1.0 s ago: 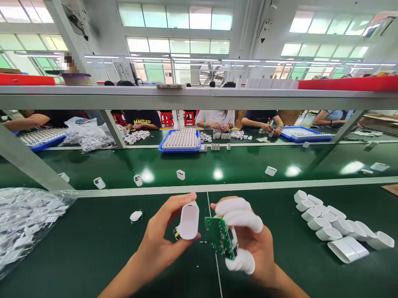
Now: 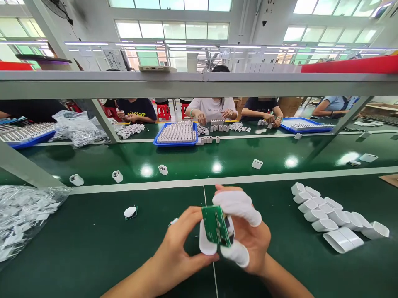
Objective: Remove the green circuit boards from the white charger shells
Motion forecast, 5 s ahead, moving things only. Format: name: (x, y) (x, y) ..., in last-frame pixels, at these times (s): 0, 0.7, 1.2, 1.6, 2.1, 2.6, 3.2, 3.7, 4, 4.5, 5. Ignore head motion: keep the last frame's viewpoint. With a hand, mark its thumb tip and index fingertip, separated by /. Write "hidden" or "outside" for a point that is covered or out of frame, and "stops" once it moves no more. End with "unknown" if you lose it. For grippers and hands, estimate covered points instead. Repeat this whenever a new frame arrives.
white charger shell: (208, 238) (186, 235) (186, 236) (185, 232) (185, 229) (192, 214) (189, 216) (186, 234) (189, 237) (187, 237) (187, 241)
green circuit board: (216, 225) (193, 245) (189, 246) (189, 240) (187, 233) (191, 214) (189, 216) (186, 236) (189, 238) (188, 237) (187, 242)
left hand: (214, 248)/(217, 218) (190, 235)/(196, 208) (190, 236)/(197, 208) (186, 233)/(196, 205) (189, 228)/(196, 202) (191, 212)/(196, 195) (197, 213)/(186, 201) (193, 229)/(182, 216) (196, 231)/(180, 220) (196, 230)/(180, 222) (196, 231)/(183, 225)
right hand: (218, 251)/(218, 213) (190, 270)/(191, 240) (187, 269)/(189, 240) (184, 257)/(188, 234) (183, 248)/(185, 227) (181, 242)/(182, 191) (187, 224)/(187, 200) (190, 239)/(178, 228) (186, 243)/(183, 227) (184, 244)/(190, 227) (190, 249)/(188, 240)

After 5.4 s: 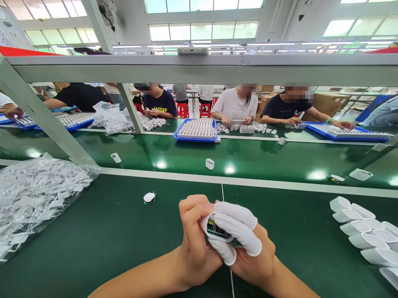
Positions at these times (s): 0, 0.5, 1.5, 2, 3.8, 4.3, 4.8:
white charger shell: (217, 228) (219, 230) (214, 225) (204, 209) (206, 229) (207, 234) (213, 237)
green circuit board: (216, 228) (219, 230) (214, 226) (205, 209) (206, 231) (206, 236) (212, 239)
black tweezers: hidden hidden (243, 241) (243, 241) (237, 237) (240, 244) (263, 260)
left hand: (227, 224)/(212, 207) (224, 222)/(213, 210) (231, 228)/(208, 209) (212, 207)/(197, 190) (200, 219)/(204, 213) (210, 235)/(212, 227) (208, 234)/(220, 233)
right hand: (211, 233)/(209, 218) (211, 239)/(214, 218) (213, 246)/(216, 217) (235, 210)/(231, 220) (265, 270)/(256, 252) (268, 270)/(259, 262) (265, 251)/(250, 249)

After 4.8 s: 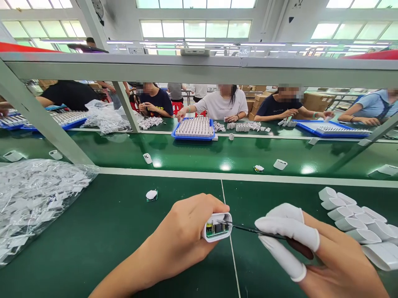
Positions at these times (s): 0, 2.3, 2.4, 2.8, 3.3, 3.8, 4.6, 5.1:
white charger shell: (218, 227) (173, 161) stops
green circuit board: (217, 228) (173, 159) stops
black tweezers: (269, 234) (240, 227) (240, 227) (240, 227) (240, 227) (240, 227) (240, 227) hidden
white charger shell: (349, 223) hidden hidden (205, 181) (139, 215) (179, 187) (214, 208) (232, 222)
green circuit board: (259, 168) (259, 168) (259, 168) (259, 168) (211, 177) (214, 204) (255, 175) (260, 242)
left hand: (216, 221)/(228, 218) (217, 212)/(217, 211) (227, 218)/(226, 204) (206, 186)/(211, 181) (174, 198)/(162, 184) (192, 187)/(184, 177) (212, 213)/(218, 185) (221, 229)/(229, 201)

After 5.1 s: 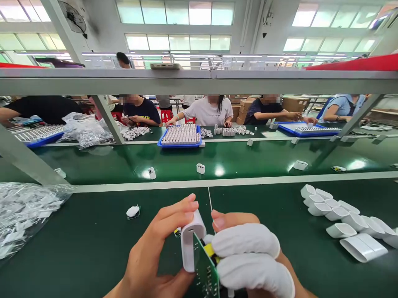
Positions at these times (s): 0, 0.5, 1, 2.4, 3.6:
white charger shell: (192, 243) (191, 245) (186, 242) (193, 225) (196, 225)
green circuit board: (206, 267) (198, 269) (192, 261) (192, 227) (196, 226)
left hand: (193, 246)/(195, 217) (193, 247)/(195, 217) (189, 249)/(193, 217) (195, 216)/(179, 220) (199, 220)/(180, 213)
right hand: (204, 255)/(210, 228) (193, 295)/(193, 269) (206, 288)/(193, 271) (192, 235)/(184, 220) (190, 231)/(183, 218)

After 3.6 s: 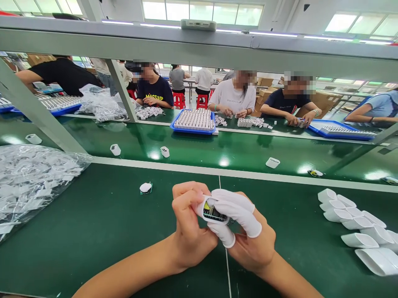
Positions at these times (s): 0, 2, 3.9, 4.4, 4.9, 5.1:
white charger shell: (213, 210) (222, 208) (177, 158) stops
green circuit board: (214, 212) (227, 212) (152, 158) stops
white charger shell: (359, 240) (359, 240) (208, 214) (205, 239) (199, 281) outside
green circuit board: (315, 173) (315, 173) hidden (247, 174) (245, 190) (244, 198)
left hand: (218, 207)/(206, 198) (228, 210)/(229, 190) (210, 219)/(208, 205) unknown
right hand: (211, 217)/(209, 203) (221, 225)/(225, 214) (248, 173)/(244, 168) (243, 176)/(244, 173) unknown

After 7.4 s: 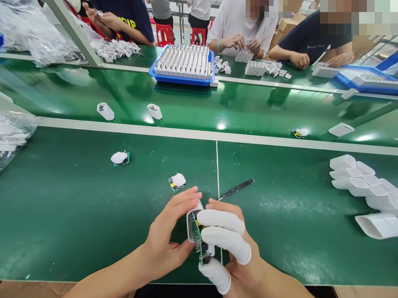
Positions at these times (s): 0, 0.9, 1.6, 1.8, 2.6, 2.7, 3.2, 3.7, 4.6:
black tweezers: (237, 190) (237, 190) (237, 190) (237, 190) (237, 190) (237, 190) (237, 190) (229, 195) (218, 216)
white charger shell: (195, 223) (194, 220) (196, 216) (197, 220) (191, 219) (191, 220) (192, 215) (184, 207) (190, 218)
green circuit board: (200, 238) (199, 230) (196, 216) (196, 218) (191, 220) (190, 221) (191, 217) (186, 206) (191, 219)
left hand: (199, 227)/(200, 203) (193, 222)/(201, 197) (193, 212)/(201, 196) (199, 218)/(201, 202) (194, 215)/(190, 207) (196, 217)/(190, 209) (196, 214)/(194, 205) (196, 211)/(187, 200) (195, 213)/(192, 211)
right hand: (206, 258)/(201, 234) (201, 241)/(199, 224) (191, 234)/(192, 191) (188, 228)/(191, 195) (200, 220)/(194, 212) (200, 222)/(196, 210) (199, 216)/(187, 209) (238, 190)/(233, 188) (241, 221)/(227, 218)

